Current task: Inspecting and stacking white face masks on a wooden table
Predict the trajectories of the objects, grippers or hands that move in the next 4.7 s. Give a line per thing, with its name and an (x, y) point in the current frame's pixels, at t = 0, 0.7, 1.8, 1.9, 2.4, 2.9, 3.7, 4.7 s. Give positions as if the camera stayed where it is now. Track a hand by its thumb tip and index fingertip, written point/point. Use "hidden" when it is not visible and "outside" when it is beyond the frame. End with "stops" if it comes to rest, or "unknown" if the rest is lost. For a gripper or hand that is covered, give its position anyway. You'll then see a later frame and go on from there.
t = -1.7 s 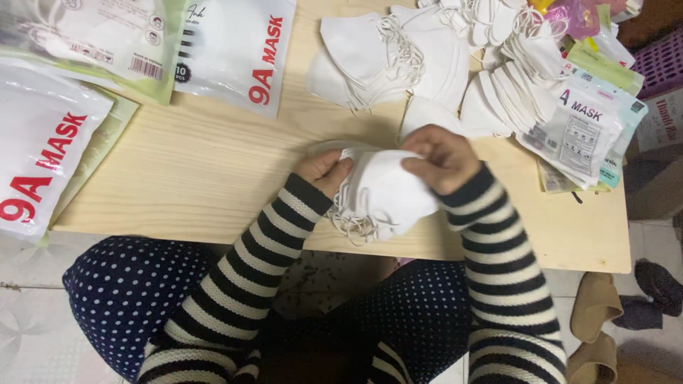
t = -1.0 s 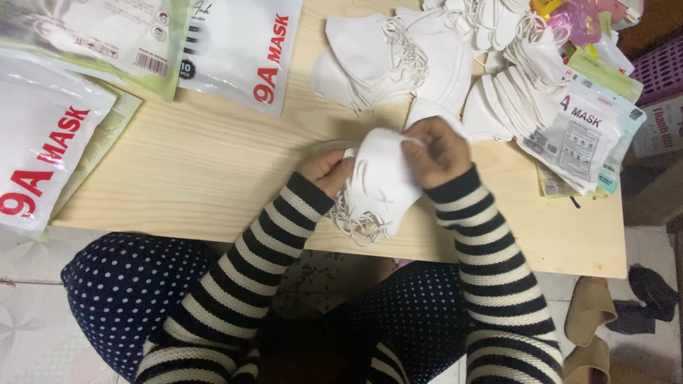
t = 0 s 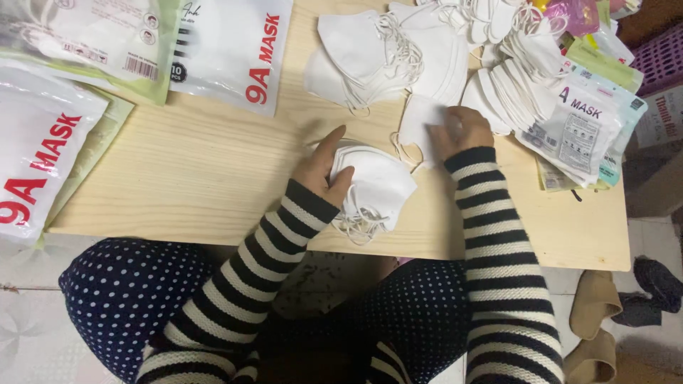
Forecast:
stack of white masks: (370, 189) (373, 190) (369, 182) (371, 182) (377, 184) (358, 182) (374, 194) (473, 116)
stack of white masks: hidden hidden hidden hidden hidden hidden (313, 134) (360, 176)
white face mask: (424, 127) (427, 127) (382, 167) (385, 169) (392, 172) hidden hidden hidden
white face mask: hidden hidden (423, 120) (423, 120) (426, 123) (412, 168) (313, 134) (360, 176)
left hand: (351, 168)/(348, 137) (356, 181)/(361, 164) (349, 160)/(346, 161) (350, 157)/(346, 159) (356, 162)/(359, 155) (342, 155)/(349, 142) (246, 130)/(243, 116) (342, 138)/(346, 141)
right hand: (439, 125)/(450, 110) (431, 135)/(450, 119) (433, 117)/(440, 106) (439, 119)/(454, 103) (447, 116)/(455, 111) (424, 143)/(429, 133) (371, 154)/(385, 120) (481, 126)/(508, 100)

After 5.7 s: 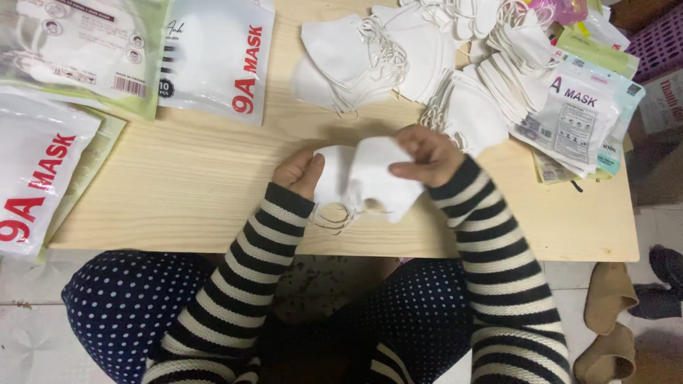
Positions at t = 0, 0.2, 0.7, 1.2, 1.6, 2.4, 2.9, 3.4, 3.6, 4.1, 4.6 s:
stack of white masks: (334, 179) (345, 183) (346, 184) (351, 181) (351, 180) (351, 180) (337, 188) (354, 184) (355, 183) (356, 185) (338, 188)
white face mask: (383, 176) (356, 178) (348, 180) (354, 176) (354, 175) (354, 176) hidden hidden hidden hidden hidden
white face mask: hidden hidden hidden (473, 107) (473, 108) (462, 110) (365, 177) (358, 182) (359, 180) (359, 181) hidden
white face mask: hidden hidden hidden hidden hidden hidden hidden hidden (471, 104) (465, 108) (372, 172)
left hand: (317, 150)/(328, 147) (319, 150)/(332, 146) (329, 158)/(336, 154) (326, 156)/(334, 149) (325, 155)/(332, 147) (327, 155)/(334, 147) (318, 151)/(331, 150) (329, 154)/(341, 156) (329, 154)/(340, 158) (330, 156)/(341, 159) (323, 151)/(336, 156)
right hand: (380, 171)/(383, 139) (357, 176)/(360, 154) (345, 179)/(349, 155) (473, 120)/(505, 94) (468, 123)/(497, 112) (491, 99)/(493, 98) (371, 149)/(375, 140) (433, 112)/(438, 104) (473, 125)/(498, 100) (485, 113)/(501, 104) (373, 166)/(383, 149)

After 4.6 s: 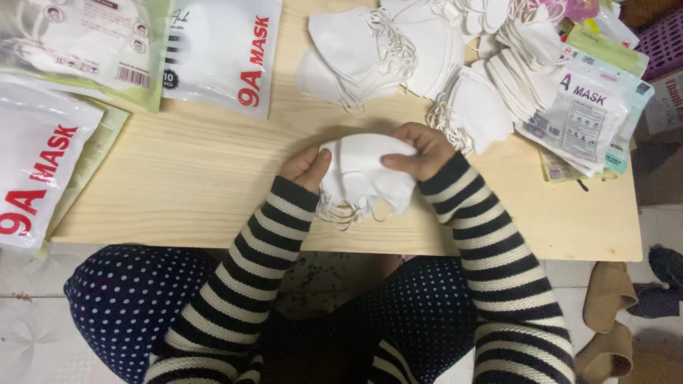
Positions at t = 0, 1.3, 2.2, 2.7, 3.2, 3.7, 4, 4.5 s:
stack of white masks: (341, 183) (359, 181) (353, 174) (358, 174) (359, 176) (354, 176) (356, 181) (362, 177)
white face mask: (377, 169) (363, 178) hidden hidden hidden hidden hidden hidden
white face mask: (479, 107) (472, 104) (358, 168) (363, 169) (366, 171) (359, 170) hidden hidden
white face mask: hidden hidden hidden hidden (474, 103) (424, 142) (369, 171) (369, 173)
left hand: (327, 146)/(340, 151) (334, 148)/(344, 156) (325, 140)/(337, 132) (334, 151)/(342, 150) (338, 148)/(346, 150) (335, 148)/(345, 147) (330, 144)/(344, 144) (336, 147)/(346, 153)
right hand: (378, 162)/(388, 145) (475, 120)/(493, 109) (358, 174)/(363, 140) (465, 104)/(476, 88) (469, 119)/(507, 93) (446, 121)/(460, 110) (380, 150)/(388, 141) (404, 129)/(408, 120)

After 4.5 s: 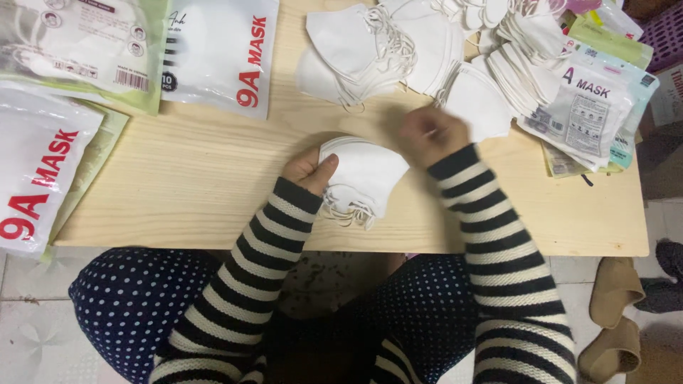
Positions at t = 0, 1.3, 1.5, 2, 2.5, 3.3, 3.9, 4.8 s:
stack of white masks: (361, 178) (337, 178) (355, 178) (361, 177) (363, 180) (361, 180) (361, 178) (348, 184)
white face mask: (480, 100) (377, 169) (361, 171) (365, 172) (367, 174) (366, 174) (365, 174) hidden
white face mask: hidden hidden hidden hidden (472, 99) (472, 99) (466, 100) (394, 162)
left hand: (333, 148)/(344, 154) (329, 142)/(343, 148) (324, 137)/(341, 142) (340, 151)/(347, 143) stops
right hand: (402, 128)/(406, 120) (371, 171)/(377, 148) (357, 174)/(364, 153) (421, 116)/(429, 104) (463, 115)/(502, 87) (474, 117)/(491, 105) (481, 109)/(492, 89) (400, 149)/(409, 132)

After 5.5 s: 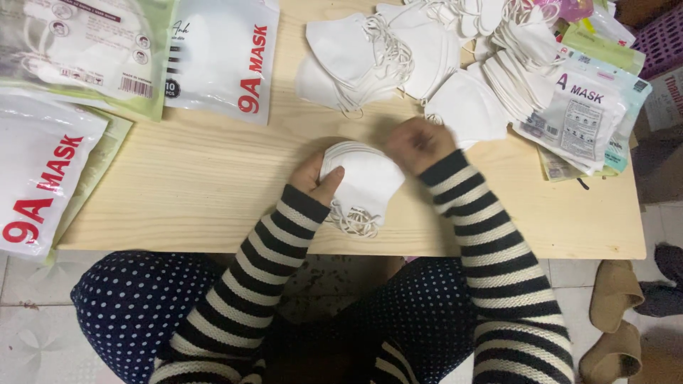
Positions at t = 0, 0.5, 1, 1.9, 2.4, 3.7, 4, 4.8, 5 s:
stack of white masks: (361, 185) (367, 174) (362, 176) (364, 184) (362, 184) (358, 187) (359, 188) (358, 190) (349, 192)
white face mask: (473, 105) (460, 102) (429, 123) (376, 179) hidden hidden hidden hidden hidden
fanned bundle of white masks: (520, 80) (520, 80) (520, 80) (519, 71) (517, 64) (511, 61) (516, 53) (357, 61) (344, 54)
red and white mask packet: hidden hidden hidden hidden hidden hidden hidden (446, 72) (434, 87)
right hand: (386, 141)/(392, 135) (452, 125)/(487, 93) (448, 111)/(457, 102) (512, 134)/(527, 74) (505, 120)/(530, 55) (505, 112)/(502, 63) (520, 97)/(516, 54) (379, 83)/(378, 31) (335, 92)/(345, 36)

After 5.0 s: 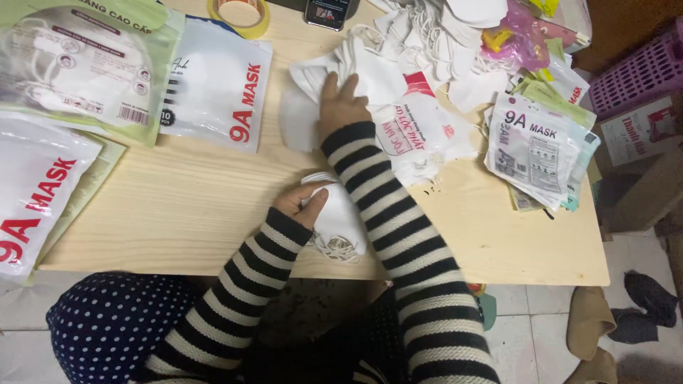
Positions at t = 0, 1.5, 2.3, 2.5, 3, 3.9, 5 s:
stack of white masks: (422, 171) (422, 171) (422, 171) (422, 171) (413, 151) (431, 157) (427, 157)
fanned bundle of white masks: (333, 91) (357, 105) (334, 92) (331, 89) (335, 94) stops
red and white mask packet: (414, 123) (501, 127) stops
right hand: (324, 123)/(335, 75) (531, 130)/(539, 116) (319, 122)/(308, 78) (311, 116)/(305, 68) (389, 187)/(392, 154) (417, 192)/(419, 157) (418, 165)/(454, 137)

